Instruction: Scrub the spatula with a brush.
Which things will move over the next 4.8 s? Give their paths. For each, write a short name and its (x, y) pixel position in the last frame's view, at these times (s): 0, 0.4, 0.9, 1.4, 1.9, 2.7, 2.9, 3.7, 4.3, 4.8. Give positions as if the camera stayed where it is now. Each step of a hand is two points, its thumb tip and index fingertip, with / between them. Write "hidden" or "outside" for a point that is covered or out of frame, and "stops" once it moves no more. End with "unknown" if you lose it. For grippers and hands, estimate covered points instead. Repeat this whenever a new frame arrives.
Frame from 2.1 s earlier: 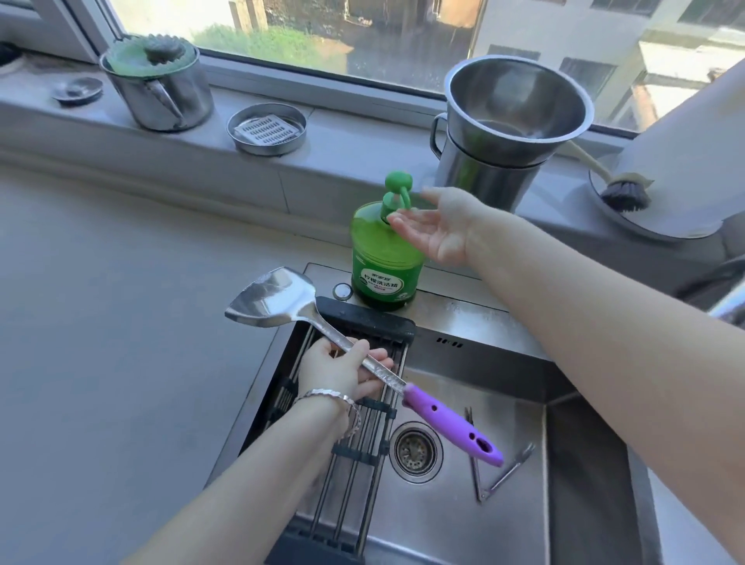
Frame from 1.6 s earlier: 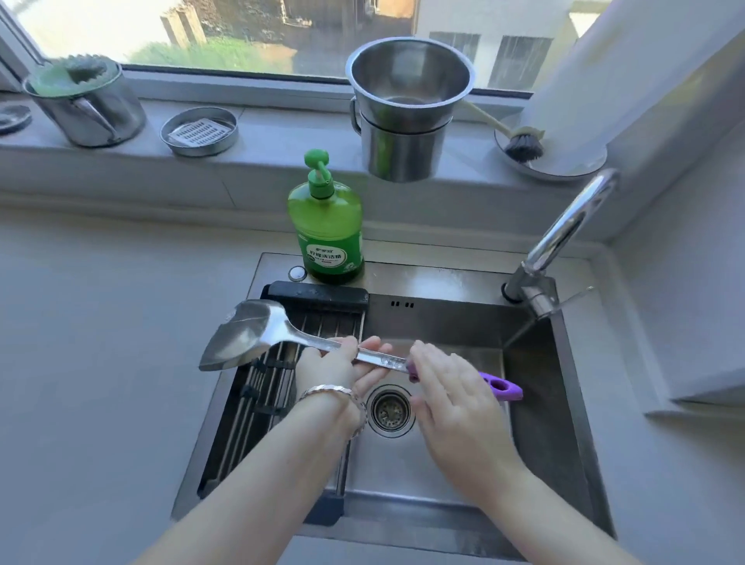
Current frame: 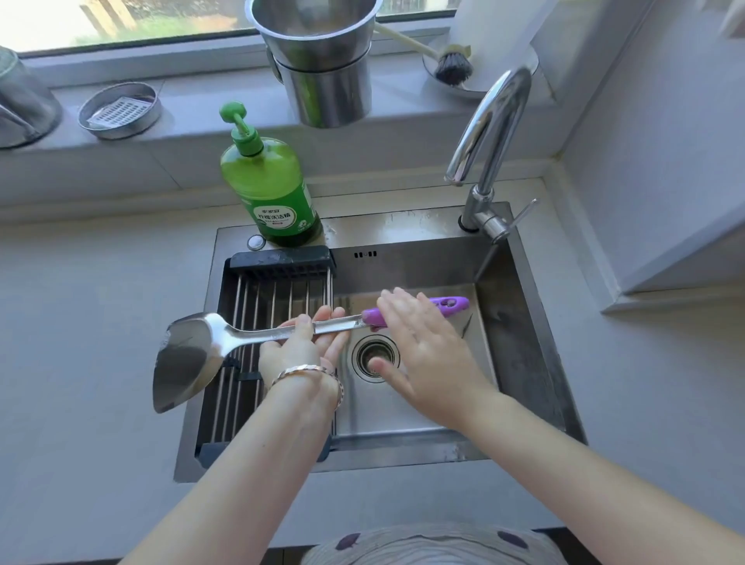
steel spatula with purple handle: (312, 328) (325, 345) (324, 352) (333, 331) (290, 322) (297, 332) (311, 343) (302, 336) (321, 346) (321, 339)
left hand: (308, 314)/(313, 316) (326, 324)/(330, 325) (308, 300)/(295, 340) (279, 285)/(280, 335) (239, 281)/(245, 332) (229, 307)/(242, 342) (254, 324)/(262, 344) (247, 323)/(260, 343) (288, 364)/(281, 371) (282, 323)/(325, 336)
right hand: (372, 334)/(391, 296) (383, 335)/(408, 341) (398, 331)/(425, 378) (360, 363)/(382, 322) (396, 339)/(418, 293) (414, 338)/(447, 285) (367, 382)/(381, 319) (404, 323)/(436, 288) (381, 364)/(389, 333) (402, 330)/(384, 321)

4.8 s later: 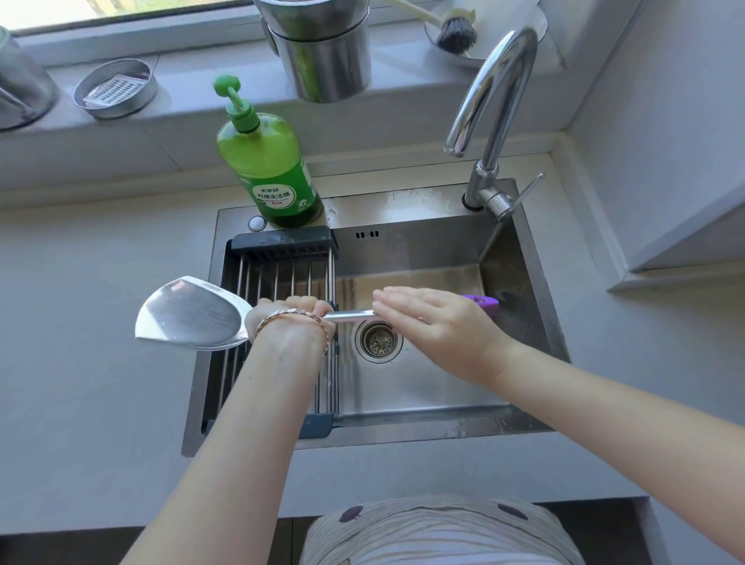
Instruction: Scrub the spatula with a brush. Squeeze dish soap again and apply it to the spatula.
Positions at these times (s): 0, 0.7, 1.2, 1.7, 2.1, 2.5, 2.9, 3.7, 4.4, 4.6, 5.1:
steel spatula with purple handle: (320, 317) (325, 317) (326, 321) (327, 326) (302, 289) (288, 280) (314, 297) (297, 281) (300, 276) (295, 272) (309, 274)
left hand: (280, 300)/(324, 314) (311, 315)/(321, 328) (271, 294)/(276, 313) (261, 291)/(271, 322) (379, 283)/(383, 295) (355, 295)/(361, 306) (295, 326)/(290, 341) (290, 282)/(269, 283) (292, 276)/(277, 280) (291, 277)/(268, 282) (302, 288)/(274, 293)
right hand: (402, 307)/(384, 299) (408, 332)/(400, 286) (437, 356)/(468, 346) (436, 353)/(458, 351) (403, 352)/(425, 349) (408, 368)/(430, 367) (419, 318)/(426, 322) (217, 79)/(233, 129) (218, 91)/(216, 98) (215, 87)/(214, 101) (279, 218)/(269, 250)

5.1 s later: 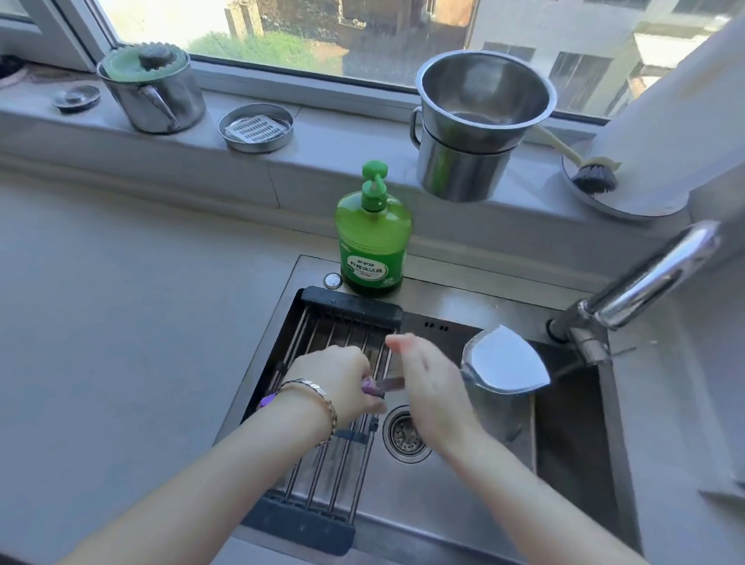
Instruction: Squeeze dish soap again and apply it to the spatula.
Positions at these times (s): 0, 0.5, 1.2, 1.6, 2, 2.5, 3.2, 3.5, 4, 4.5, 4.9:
steel spatula with purple handle: (398, 383) (456, 428) (466, 442) (480, 456) (459, 466) (455, 458) (441, 475) (440, 485) (437, 494) (437, 498) (428, 467)
left hand: (385, 395)/(358, 394) (424, 446)/(400, 445) (437, 463)/(419, 453) (447, 504)/(427, 519) (443, 524)/(432, 529) (425, 465)/(410, 479) (440, 477)/(390, 472) (437, 477)/(386, 481) (431, 484)/(378, 490) (433, 491)/(380, 491) (423, 466)/(376, 470)
right hand: (399, 327)/(371, 351) (405, 484)/(419, 402) (456, 455)/(471, 395) (400, 551)/(415, 444) (447, 489)/(456, 418) (430, 520)/(435, 439) (452, 494)/(476, 417) (517, 519)/(529, 411) (498, 556)/(499, 445) (498, 526)/(516, 433) (501, 520)/(521, 444)

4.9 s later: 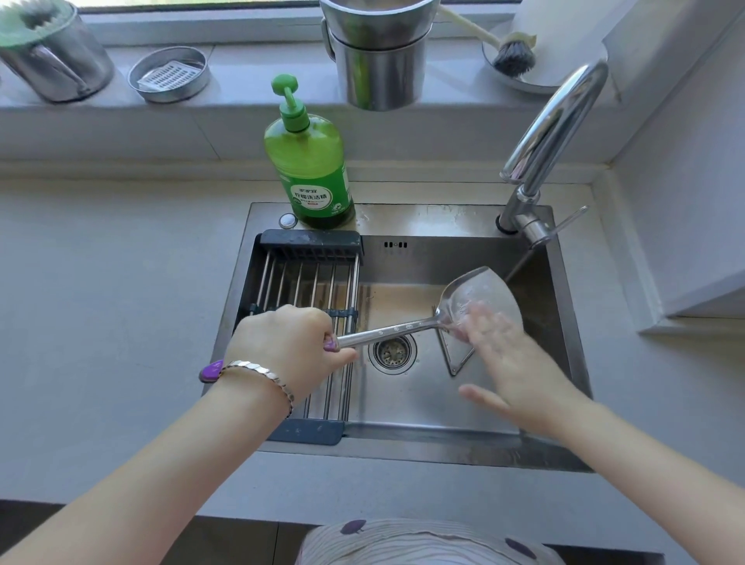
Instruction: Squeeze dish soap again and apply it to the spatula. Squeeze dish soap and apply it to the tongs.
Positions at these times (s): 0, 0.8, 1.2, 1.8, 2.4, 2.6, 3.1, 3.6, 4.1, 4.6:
steel spatula with purple handle: (370, 335) (360, 342) (364, 348) (375, 370) (385, 371) (393, 373) (428, 368) (426, 348) (408, 345) (419, 353)
metal tongs: (456, 351) (456, 351) (456, 351) (456, 351) (456, 351) (456, 351) (456, 351) (456, 351) (460, 352) (513, 319)
left hand: (366, 336)/(324, 345) (355, 346)/(319, 352) (355, 349)/(316, 352) (366, 369)/(322, 364) (375, 377)/(329, 384) (378, 380)/(343, 389) (425, 395)/(394, 379) (425, 363)/(419, 370) (409, 359)/(404, 367) (421, 360)/(414, 370)
right hand: (450, 374)/(468, 316) (473, 368)/(487, 325) (499, 323)/(517, 275) (455, 353)/(460, 343) (489, 318)/(485, 330) (485, 345)/(490, 342) (549, 337)/(515, 350) (483, 363)/(478, 363) (461, 376)/(462, 373) (494, 334)/(492, 348)

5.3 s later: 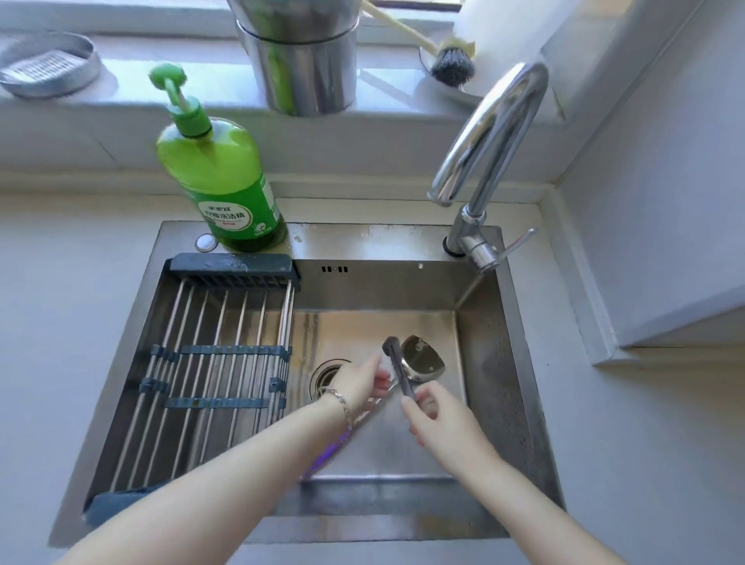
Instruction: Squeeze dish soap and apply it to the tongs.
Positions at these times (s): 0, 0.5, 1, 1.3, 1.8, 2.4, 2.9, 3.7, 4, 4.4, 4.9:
metal tongs: (402, 375) (265, 280) (247, 271) (254, 274) (251, 263) (232, 258) (324, 294) (302, 329) (310, 331) (305, 328) (314, 359)
left hand: (382, 352)/(390, 378) (266, 327)/(263, 348) (235, 281)/(244, 284) (239, 288)/(246, 296) (234, 277)/(244, 285) (225, 283)/(231, 282) (289, 357)/(298, 340) (287, 386)/(315, 346) (281, 399)/(314, 360) (262, 428)/(326, 379) (244, 378)/(293, 352)
right hand: (398, 394)/(405, 407) (261, 298)/(276, 289) (156, 62)/(177, 126) (157, 78)/(163, 108) (155, 81)/(162, 95) (233, 142)/(193, 161) (201, 416)/(254, 299) (257, 372)/(315, 282) (288, 367)/(338, 282) (223, 479)/(271, 337) (256, 423)/(313, 311)

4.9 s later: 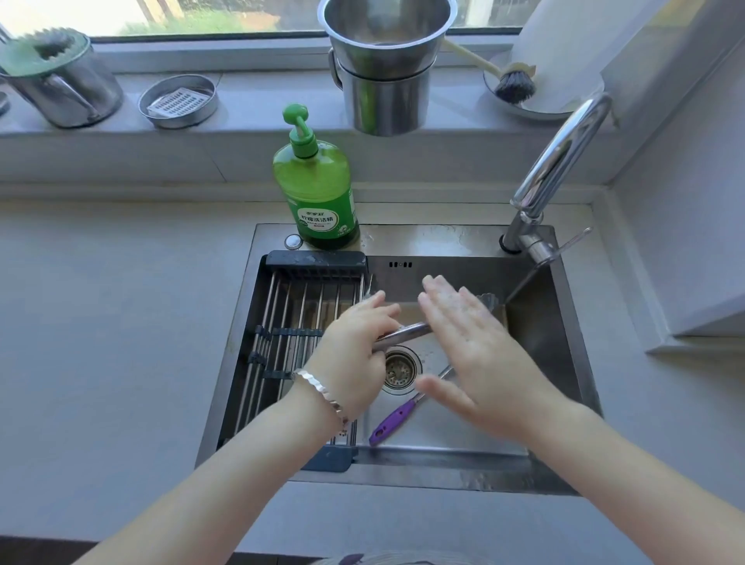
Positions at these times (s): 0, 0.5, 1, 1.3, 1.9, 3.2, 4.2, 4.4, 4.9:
metal tongs: (419, 328) (419, 317) (424, 325) (423, 329) (427, 362) (407, 348) (421, 347) (421, 340) (428, 325)
left hand: (369, 341)/(402, 323) (384, 352)/(410, 339) (390, 355)/(411, 347) (387, 359)/(410, 355) (361, 363)/(387, 372) (387, 375)/(374, 388) (408, 377)/(388, 387) (402, 368)/(386, 383) (408, 375)/(409, 383)
right hand: (397, 365)/(418, 292) (422, 368)/(443, 289) (421, 350)/(440, 283) (420, 361)/(438, 294) (479, 356)/(469, 334) (502, 377)/(487, 361) (461, 365)/(468, 381) (494, 347)/(468, 343) (390, 415)/(391, 357)

